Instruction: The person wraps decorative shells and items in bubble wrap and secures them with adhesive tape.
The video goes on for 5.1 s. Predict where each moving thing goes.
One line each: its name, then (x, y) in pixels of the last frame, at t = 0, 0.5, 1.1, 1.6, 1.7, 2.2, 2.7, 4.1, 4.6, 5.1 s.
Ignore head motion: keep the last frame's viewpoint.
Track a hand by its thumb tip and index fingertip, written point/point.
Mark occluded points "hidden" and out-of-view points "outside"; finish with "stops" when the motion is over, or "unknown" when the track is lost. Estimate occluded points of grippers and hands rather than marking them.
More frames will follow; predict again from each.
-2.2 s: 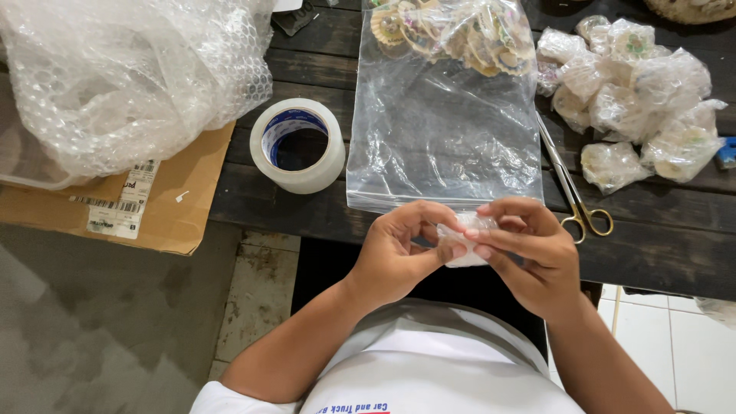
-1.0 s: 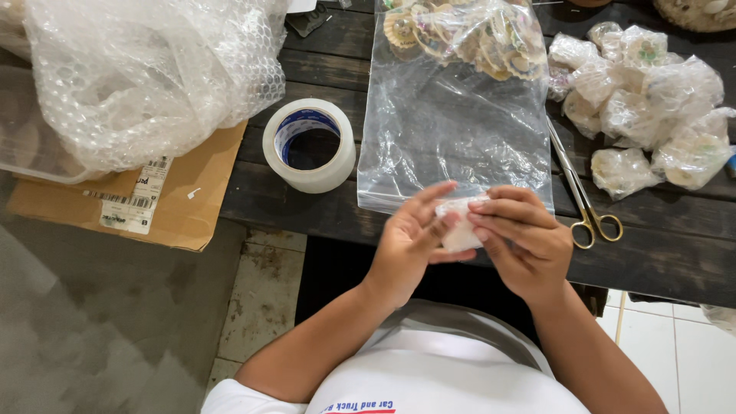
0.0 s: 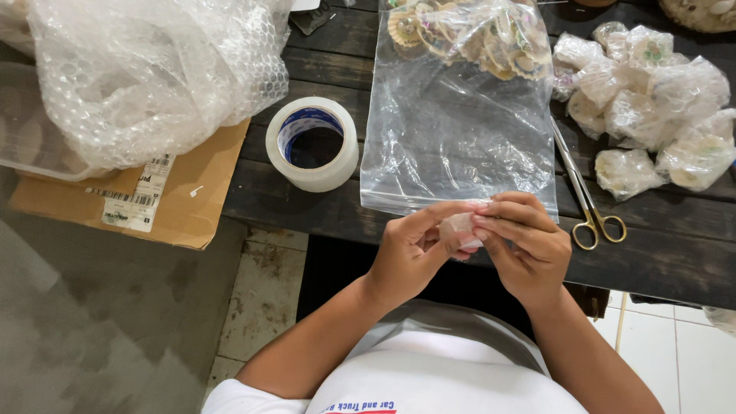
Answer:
small bubble-wrapped shell: (462, 230) (453, 229) (324, 217) (326, 140) (372, 120) (442, 104) (475, 125) (519, 146) (510, 137) (511, 132)
roll of clear tape: (312, 143) (312, 143) (308, 146) (427, 177) (443, 184) (460, 185) (480, 193) (482, 203) (463, 194) (457, 187)
left hand: (470, 237)/(473, 200) (454, 234)/(457, 213) (318, 227)/(312, 220) (328, 163)/(312, 154) (370, 140)/(357, 131) (439, 123)/(438, 112) (468, 146)/(477, 134) (510, 151)/(523, 143) (501, 136)/(514, 130) (503, 132)/(511, 121)
right hand: (472, 228)/(477, 224) (467, 235)/(461, 223) (333, 130)/(344, 123) (475, 159)/(481, 138) (490, 173)/(499, 157) (486, 207)/(503, 188) (494, 212)/(517, 195) (520, 226)/(499, 212) (524, 228)/(520, 212) (523, 229)/(528, 210)

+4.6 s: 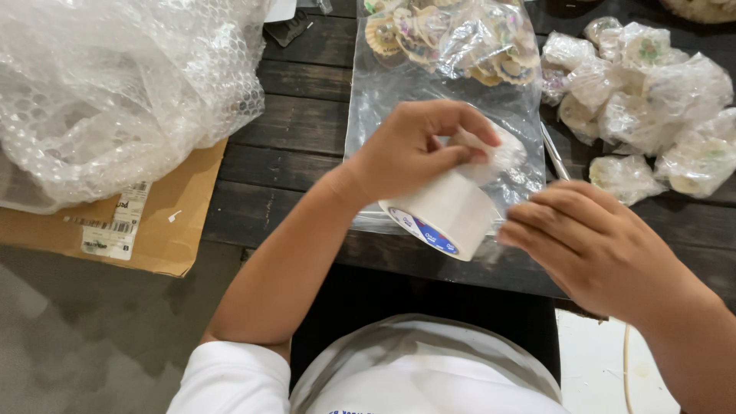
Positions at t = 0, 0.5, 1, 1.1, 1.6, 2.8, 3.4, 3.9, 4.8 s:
small bubble-wrapped shell: (490, 152) (490, 147) (463, 93) (441, 103) (502, 256) (506, 166) (527, 161) (524, 161) (516, 146)
roll of clear tape: (442, 214) (435, 208) (454, 216) (449, 208) (461, 233) (471, 213) (465, 230) (452, 201) (448, 200)
gold-handled scissors: (558, 167) (558, 167) (558, 167) (558, 167) (558, 167) (558, 167) (558, 167) (596, 242) (616, 249)
left hand: (480, 152)/(493, 145) (482, 147)/(490, 135) (453, 103)/(460, 93) (428, 124)/(429, 112) (477, 261)/(487, 259) (491, 184)/(497, 167) (511, 174)/(529, 147) (506, 170)/(529, 152) (499, 153)/(518, 129)
right hand: (508, 248)/(504, 231) (506, 251)/(510, 231) (506, 227)/(500, 222) (502, 213)/(499, 208) (496, 190)/(493, 186) (473, 246)/(496, 231) (537, 229)/(525, 212) (592, 287)/(624, 280) (638, 305)/(634, 253)

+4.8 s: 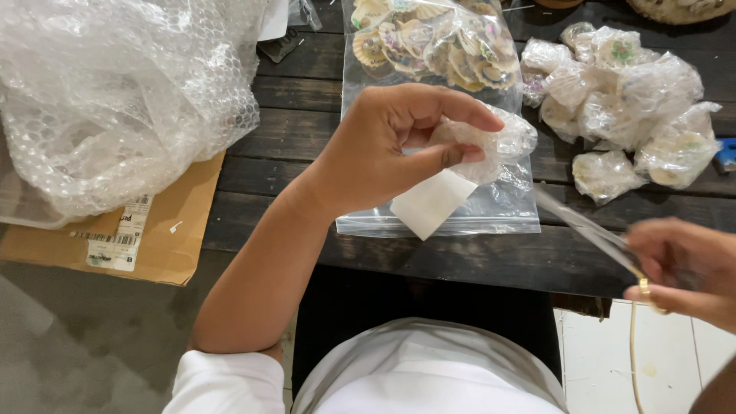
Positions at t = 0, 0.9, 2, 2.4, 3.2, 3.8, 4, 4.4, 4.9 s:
small bubble-wrapped shell: (492, 144) (490, 139) (451, 215) (366, 154) (425, 166) (500, 319) (498, 327) (491, 322) (494, 307)
roll of clear tape: (432, 198) (436, 201) (441, 163) (352, 169) (414, 132) stops
gold-handled scissors: (604, 241) (537, 184) (538, 164) (527, 173) (490, 180) stops
left hand: (477, 152)/(493, 128) (480, 149)/(496, 121) (443, 227)/(452, 203) (366, 176)/(362, 148) (422, 179)/(417, 151) (458, 325)/(499, 330) (459, 333)/(497, 340) (452, 319)/(487, 335) (459, 301)/(485, 312)
right hand: (632, 298)/(624, 246) (593, 244)/(583, 183) (582, 214)/(568, 181) (544, 223)/(560, 199) (468, 211)/(481, 151) (499, 278)/(476, 244) (507, 297)/(479, 268) (496, 288)/(481, 276) (503, 283)/(498, 247)

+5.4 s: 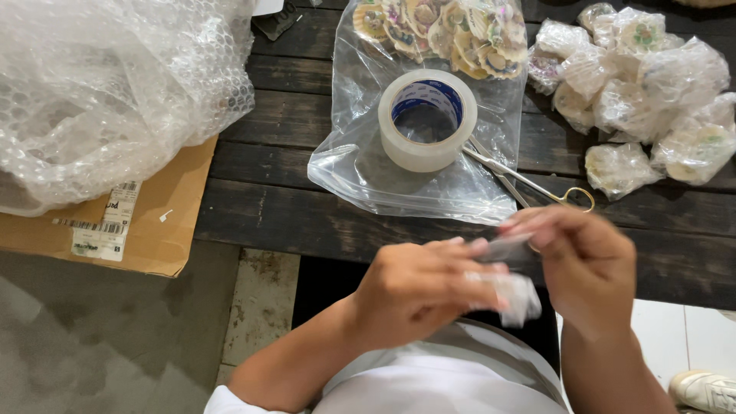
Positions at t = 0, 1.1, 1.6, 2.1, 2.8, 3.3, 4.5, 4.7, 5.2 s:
small bubble-wrapped shell: (509, 297) (468, 230) (470, 231) (471, 230) (474, 227) (469, 223) (466, 220) (468, 221) (473, 231)
cut strip of clear tape: (504, 245) (479, 234) (482, 236) (480, 235) (482, 242) (476, 237) (473, 240) (478, 244) (482, 255)
left hand: (473, 297)/(497, 300) (459, 233)/(472, 239) (461, 237)/(470, 230) (463, 237)/(475, 226) (469, 243)/(460, 223) (455, 234)/(460, 231) (455, 233)/(453, 229) (465, 244)/(455, 233) (459, 251)/(459, 237)
right hand: (541, 238)/(530, 234) (487, 214)/(494, 221) (481, 214)/(493, 219) (481, 214)/(492, 219) (491, 236)/(488, 219) (483, 234)/(482, 214) (468, 247)/(475, 211) (470, 247)/(478, 212) (472, 249)/(481, 225)

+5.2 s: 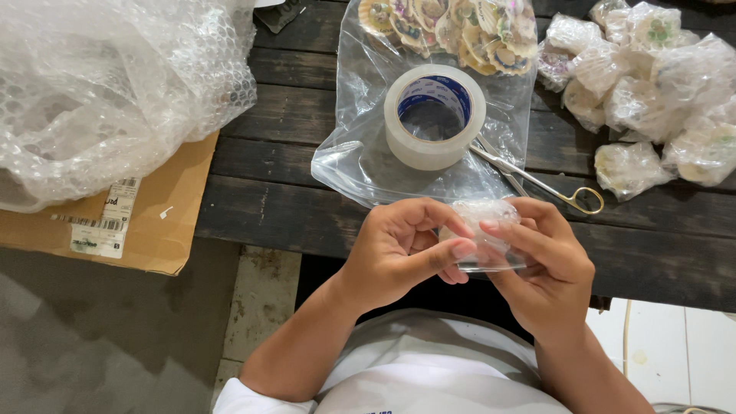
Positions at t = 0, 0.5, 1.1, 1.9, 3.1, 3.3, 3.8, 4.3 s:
small bubble-wrapped shell: (481, 231) (483, 239) (483, 240) (482, 243) (494, 241) (607, 155) (673, 139) hidden
left hand: (467, 252)/(467, 238) (475, 265)/(470, 243) (481, 281)/(479, 242) (482, 278)/(487, 237) (495, 269)/(480, 192) (476, 255)/(456, 186) (424, 198)/(415, 169) (423, 199)/(413, 166)
right hand: (479, 249)/(489, 225) (538, 276)/(500, 234) (492, 275)/(517, 208) (489, 254)/(486, 211) (504, 262)/(494, 229) (628, 185)/(621, 154) (632, 150)/(724, 81) (599, 154)/(713, 76)

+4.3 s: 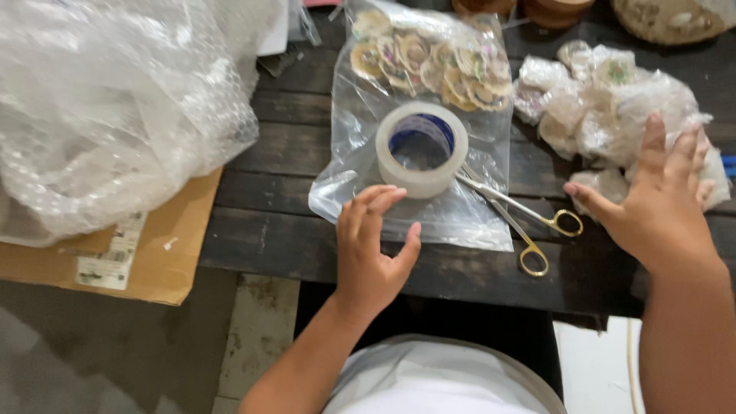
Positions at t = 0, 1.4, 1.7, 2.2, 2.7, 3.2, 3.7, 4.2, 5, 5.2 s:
roll of clear tape: (421, 148) (423, 142) (436, 149) (484, 200) (471, 208) (486, 208) (471, 203) (472, 219) (463, 234) (460, 233)
left hand: (415, 224)/(404, 194) (436, 184)/(417, 171) (431, 189)/(413, 177) (452, 241)/(447, 215) (406, 207)/(441, 193) (487, 200)/(475, 199) (443, 166)/(452, 175) (458, 165)/(466, 187) (453, 173)/(445, 204) (447, 173)/(446, 200)
right hand: (572, 179)/(665, 109) (634, 118)/(667, 80) (526, 158)/(511, 150) (529, 197)/(501, 128) (531, 215)/(501, 184) (530, 192)/(505, 183) (543, 198)/(506, 168) (511, 239)/(519, 225) (528, 214)/(519, 210) (522, 210)/(517, 210)

